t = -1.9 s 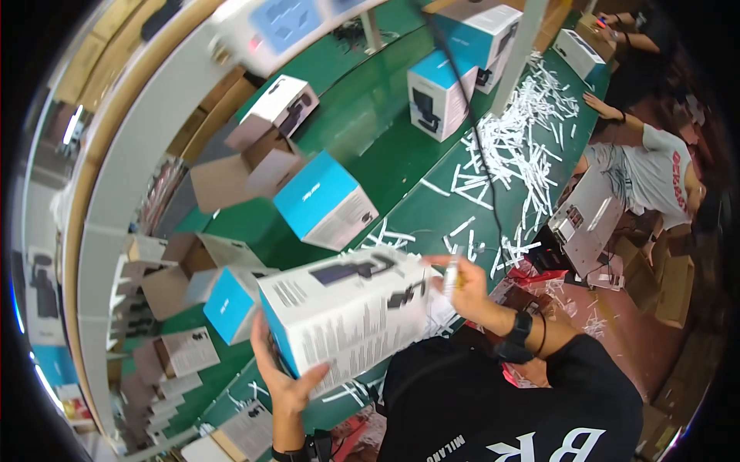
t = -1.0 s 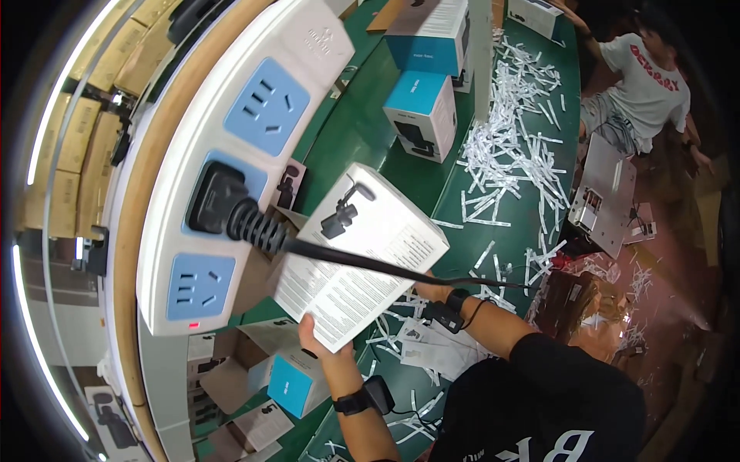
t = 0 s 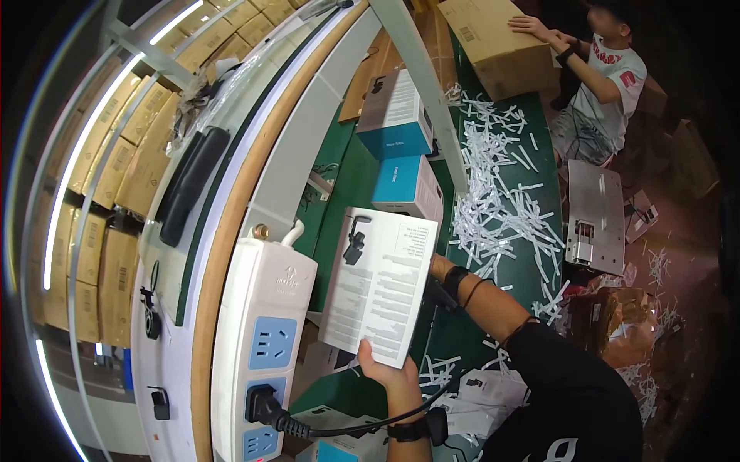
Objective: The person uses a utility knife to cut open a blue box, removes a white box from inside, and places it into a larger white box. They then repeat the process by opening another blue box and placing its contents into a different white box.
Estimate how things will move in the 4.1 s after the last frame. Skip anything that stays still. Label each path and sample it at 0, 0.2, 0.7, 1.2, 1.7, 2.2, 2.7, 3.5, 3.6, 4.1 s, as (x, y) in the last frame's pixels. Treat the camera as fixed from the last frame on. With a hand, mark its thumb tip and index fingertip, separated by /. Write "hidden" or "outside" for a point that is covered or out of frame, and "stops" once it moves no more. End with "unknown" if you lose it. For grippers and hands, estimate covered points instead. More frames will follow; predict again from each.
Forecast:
yellow utility knife: hidden hidden hidden (487, 374) (496, 369) outside outside outside outside (467, 461)
white and blue product box: (379, 283) (376, 243) (381, 205) (385, 232) stops
white and blue product box: (334, 338) (334, 338) (334, 338) (358, 365) outside outside outside outside outside outside
left hand: (357, 345)/(366, 314) (350, 316)/(361, 287) (360, 271)/(322, 275) (369, 408)/(363, 399) outside outside outside outside outside outside
right hand: (403, 245)/(398, 246) (407, 241)/(403, 240) (446, 342)/(438, 342) (489, 387)/(485, 366) (486, 396)/(474, 388) outside outside outside outside outside/(459, 457)

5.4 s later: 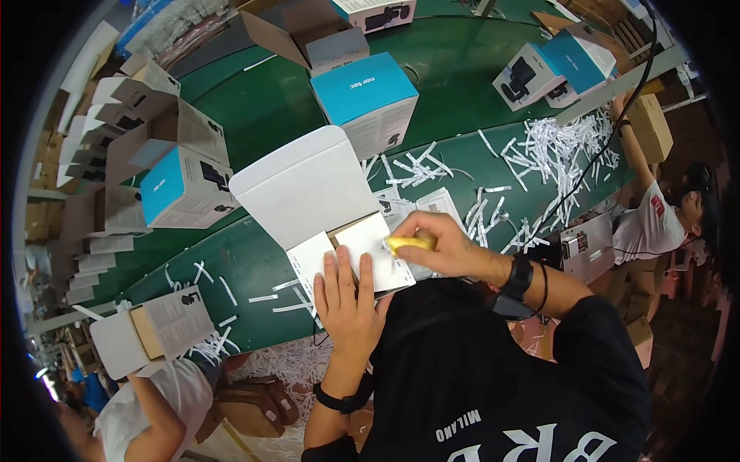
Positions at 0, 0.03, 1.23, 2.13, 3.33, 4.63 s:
yellow utility knife: (409, 243) (409, 248) (385, 252) (333, 264) (335, 148) (337, 274)
white and blue product box: (347, 248) (348, 248) (345, 233) (347, 245) (327, 245) (304, 266)
left hand: (389, 291)/(365, 259) (390, 290)/(365, 258) (394, 284)/(367, 256) (381, 296)/(382, 282) (364, 302)/(364, 279) (315, 290)/(324, 260)
right hand: (404, 258)/(402, 238) (403, 261)/(400, 240) (389, 266)/(390, 242) (331, 268)/(338, 256) (329, 170)/(333, 155) (323, 273)/(341, 267)

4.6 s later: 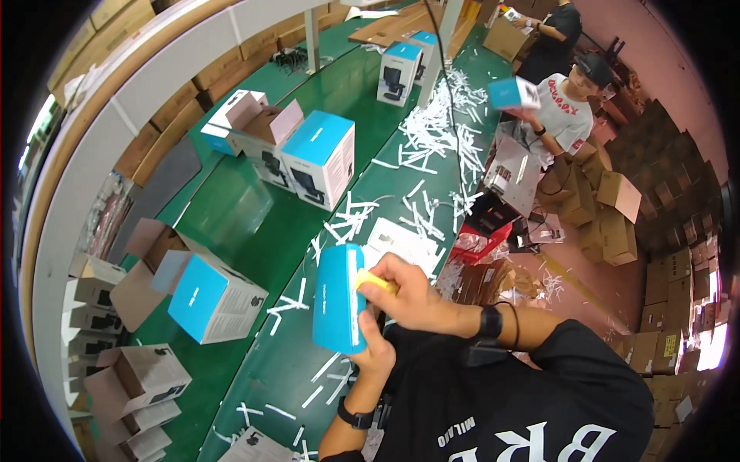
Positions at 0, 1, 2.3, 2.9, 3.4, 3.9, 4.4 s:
yellow utility knife: (373, 282) (350, 271) (274, 270) (328, 250) (388, 300) (390, 304) (402, 306)
white and blue product box: (347, 298) (338, 317) (329, 315) (341, 314) (349, 327) (343, 328) (346, 333)
left hand: (367, 308)/(356, 288) (360, 333)/(356, 308) (373, 319)/(343, 301) (386, 320)/(354, 304) (397, 334)/(370, 323) (377, 355)/(346, 348) (386, 357)/(361, 344)
right hand: (364, 287)/(372, 277) (362, 300)/(319, 247) (285, 300)/(284, 290) (333, 270)/(314, 259) (398, 303)/(359, 303) (398, 303)/(363, 309) (394, 321)/(368, 318)

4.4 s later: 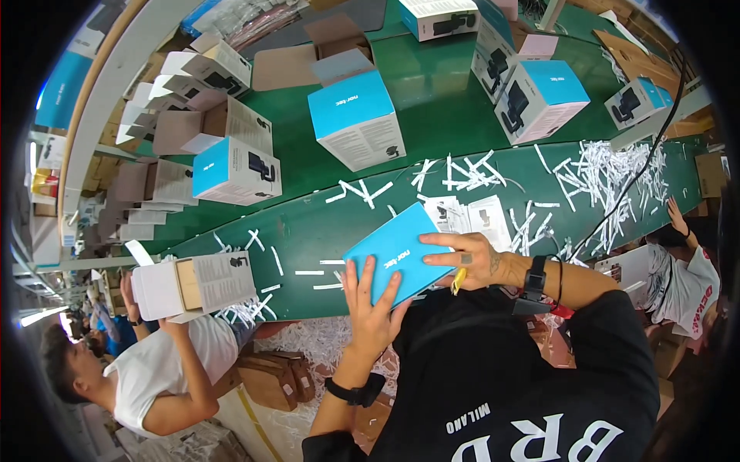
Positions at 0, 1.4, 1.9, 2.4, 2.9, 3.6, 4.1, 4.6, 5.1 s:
yellow utility knife: (459, 278) (467, 271) (471, 269) (469, 263) hidden hidden hidden hidden (652, 93)
white and blue product box: (399, 254) (413, 256) (417, 246) (460, 235) (473, 83) (515, 69) (523, 64) (547, 49) (547, 49)
white and blue product box: (504, 52) (504, 52) (504, 52) (504, 52) (504, 52) hidden hidden hidden (641, 95)
left hand: (406, 301)/(401, 274) (421, 302)/(414, 286) (419, 298)/(409, 259) (410, 292)/(393, 221) (361, 136)/(354, 117) (444, 61)/(434, 62) (478, 53)/(461, 46) (409, 50)/(401, 43) (347, 1)/outside
right hand: (440, 282)/(427, 261) (449, 282)/(442, 245) (452, 276)/(446, 257) (454, 262)/(453, 243) (598, 131)/(595, 129) (575, 105)/(571, 106) (548, 73)/(546, 66) (611, 92)/(610, 86) (653, 101)/(654, 99)

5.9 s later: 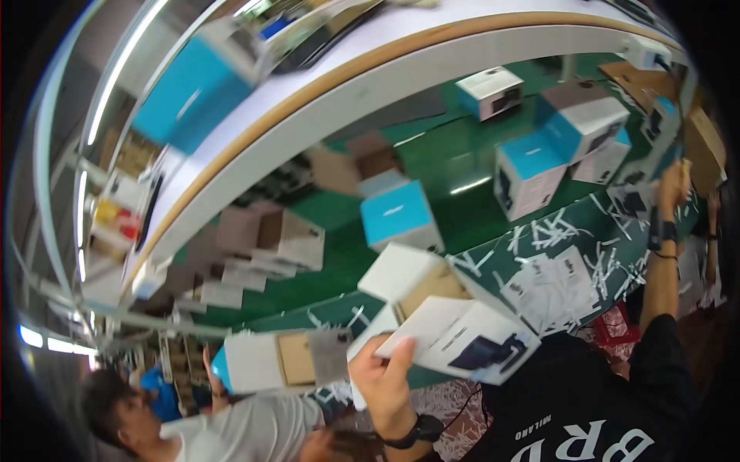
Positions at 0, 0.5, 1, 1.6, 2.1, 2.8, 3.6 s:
yellow utility knife: (686, 173) (628, 189) (408, 403) (404, 256) (399, 181) (453, 169) (562, 275)
white and blue product box: (642, 179) (556, 234) (385, 359) (400, 341) (381, 351) stops
white and blue product box: (457, 323) (347, 347) (344, 408) (318, 372) (290, 378) stops
white and blue product box: (368, 164) (368, 164) (368, 164) (368, 164) (382, 171) (457, 198) (452, 345)
left hand: (402, 342)/(402, 345) (358, 359)/(357, 360) (366, 430)/(341, 428) (349, 403)/(348, 381) (458, 387)/(432, 377) (498, 333)/(456, 308) (481, 380)/(472, 378)
right hand: (657, 153)/(659, 154) (619, 187)/(624, 187) (407, 402)/(399, 395) (442, 335)/(437, 315) (404, 190)/(403, 173) (470, 181)/(461, 171) (557, 286)/(568, 268)

